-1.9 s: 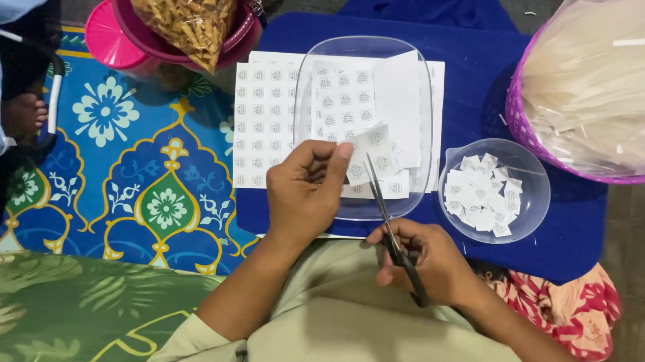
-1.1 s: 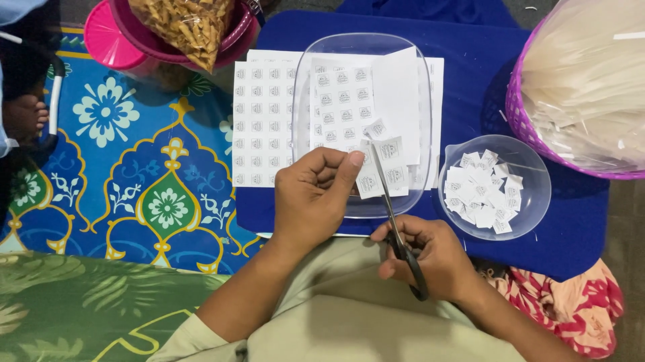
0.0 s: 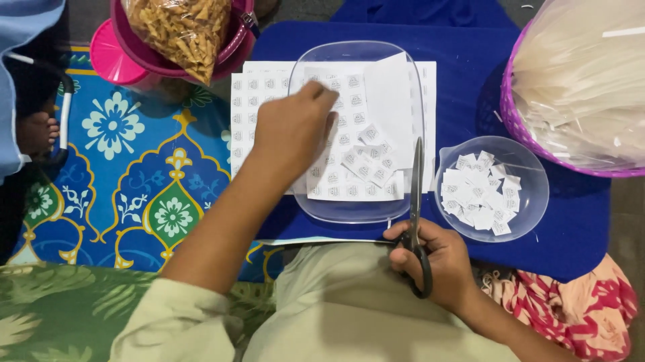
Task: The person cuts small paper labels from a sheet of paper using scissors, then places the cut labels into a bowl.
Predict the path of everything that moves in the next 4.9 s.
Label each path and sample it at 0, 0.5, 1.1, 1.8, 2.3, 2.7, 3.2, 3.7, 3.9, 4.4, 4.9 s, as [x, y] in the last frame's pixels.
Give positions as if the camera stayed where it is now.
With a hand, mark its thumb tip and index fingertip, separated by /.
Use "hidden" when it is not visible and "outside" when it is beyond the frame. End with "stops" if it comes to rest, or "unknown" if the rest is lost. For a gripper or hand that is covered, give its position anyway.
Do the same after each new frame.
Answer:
long strip of printed labels: [388, 109] [388, 109] [378, 123] [378, 131] [371, 135] [372, 132] [353, 133] [351, 136] [352, 137] [355, 133] [343, 138]
left hand: [343, 118]/[335, 108] [339, 107]/[329, 87] [375, 114]/[360, 63] [370, 106]/[377, 81] [370, 84]/[377, 81] [354, 107]/[368, 85] [349, 84]/[365, 78] [314, 131]/[353, 101] [325, 119]/[347, 100] [344, 95]/[345, 93] [310, 119]/[360, 102]
right hand: [388, 257]/[387, 241] [387, 253]/[384, 238] [388, 253]/[386, 236] [385, 253]/[382, 237] [385, 252]/[382, 236] [385, 251]/[383, 236] [391, 244]/[389, 230] [388, 241]/[386, 230] stops

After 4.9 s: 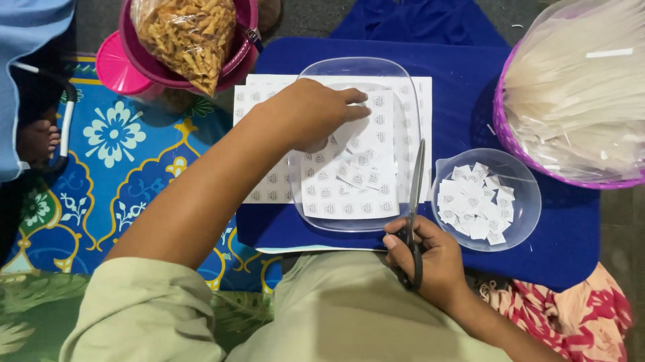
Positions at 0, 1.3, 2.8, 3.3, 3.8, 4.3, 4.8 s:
black-handled scissors: [412, 217] [416, 219] [454, 206] [420, 226] [417, 218] [404, 212] [393, 231]
long strip of printed labels: [345, 144] [356, 142] [343, 145] [360, 167] [360, 166] [347, 167] [317, 155]
left hand: [313, 126]/[362, 111] [332, 128]/[332, 134] [301, 148]/[305, 130] [324, 168]/[329, 150] [322, 169]/[327, 150] [317, 168]/[319, 153] [292, 157]/[295, 142]
right hand: [389, 244]/[387, 231] [393, 245]/[392, 232] [418, 258]/[427, 213] [398, 278]/[394, 231] [390, 264]/[392, 233] [381, 245]/[386, 222] [375, 275]/[375, 249]

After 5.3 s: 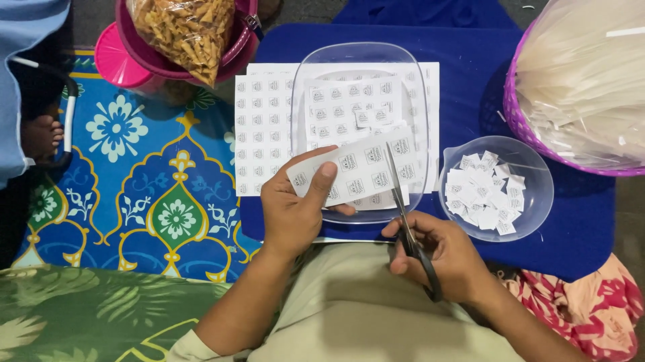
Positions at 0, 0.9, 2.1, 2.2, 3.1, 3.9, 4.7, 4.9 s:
long strip of printed labels: [353, 169] [357, 174] [355, 166] [355, 166] [332, 158] [358, 166] [361, 165] [364, 172]
left hand: [330, 172]/[334, 154] [335, 177]/[339, 160] [334, 162]/[350, 148] [335, 162]/[349, 148] [315, 151]/[332, 138] [338, 159]/[358, 141] [338, 162]/[359, 154] [344, 166]/[367, 150]

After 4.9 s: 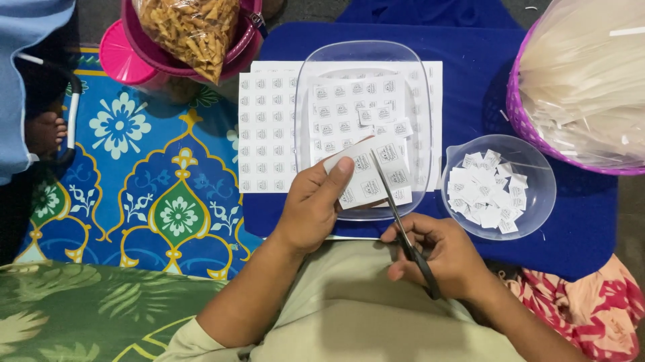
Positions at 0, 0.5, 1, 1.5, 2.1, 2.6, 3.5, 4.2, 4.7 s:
black-handled scissors: [400, 226] [400, 222] [399, 220] [394, 226] [392, 231] [396, 230] [398, 226] [399, 222] [428, 248]
long strip of printed labels: [366, 172] [370, 174] [369, 176] [334, 139] [333, 135] [367, 163] [372, 162] [379, 173] hidden
left hand: [346, 165]/[369, 150] [349, 169]/[372, 161] [347, 169]/[368, 174] [313, 133]/[347, 107] [308, 129]/[343, 100] [348, 157]/[379, 129] [350, 169]/[355, 171] [362, 179]/[361, 184] [352, 199]/[343, 198]
right hand: [384, 277]/[385, 244] [384, 269]/[388, 243] [383, 265]/[388, 240] [384, 275]/[384, 248] [383, 277]/[381, 252] [385, 277]/[383, 247] [388, 275]/[387, 246] [386, 272]/[386, 242] [399, 258]/[405, 232]

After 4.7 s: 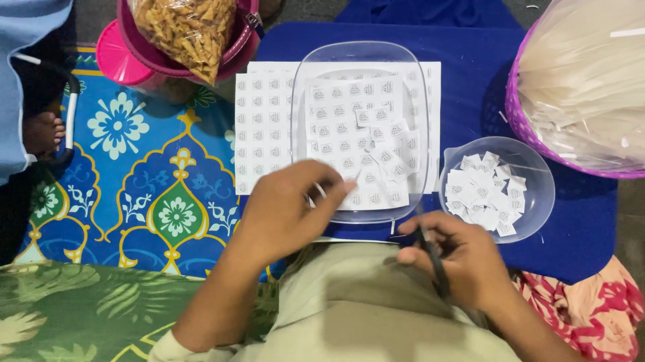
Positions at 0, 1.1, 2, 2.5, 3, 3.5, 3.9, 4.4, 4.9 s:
black-handled scissors: [428, 249] [480, 286] [503, 251] [501, 254] [425, 232] [398, 225] [399, 220] stops
small two-label paper piece: [374, 116] hidden [378, 121] [368, 134] [382, 151] [367, 146] [377, 159] [367, 169] [366, 170]
left hand: [352, 199]/[343, 198] [328, 329]/[324, 323] [366, 138]/[370, 126] [358, 140]/[360, 126] [377, 158]/[372, 147] [366, 160]/[358, 131] [376, 173]/[367, 143] [365, 183]/[360, 153] [367, 185]/[362, 155]
right hand: [399, 259]/[405, 233] [429, 287]/[425, 292] [460, 261]/[461, 242] [455, 259]/[459, 242] [397, 263]/[403, 238] [371, 263]/[374, 230] [373, 255]/[375, 229] [374, 257]/[376, 234] [371, 259]/[376, 238]

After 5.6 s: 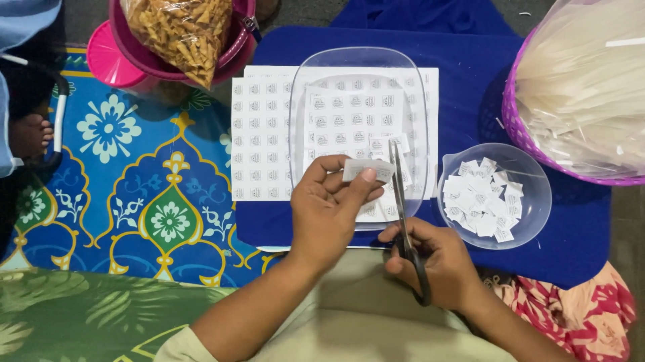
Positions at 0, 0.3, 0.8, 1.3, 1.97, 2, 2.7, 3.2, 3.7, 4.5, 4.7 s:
left hand: [365, 179]/[351, 167] [367, 175]/[369, 164] [367, 172]/[362, 171] [373, 177]/[370, 181] [373, 179]/[369, 186] [372, 179]/[369, 186] [374, 182]/[371, 187] [365, 173]/[353, 160] [363, 171]/[362, 159] [367, 173]/[345, 158] [368, 176]/[348, 172]
right hand: [382, 267]/[384, 245] [388, 281]/[388, 252] [383, 280]/[383, 251] [382, 279]/[384, 253] [382, 279]/[383, 253] [382, 279]/[383, 253] [379, 274]/[383, 253] [385, 275]/[386, 252] [392, 287]/[386, 255] [384, 271]/[386, 252] [392, 264]/[391, 246]

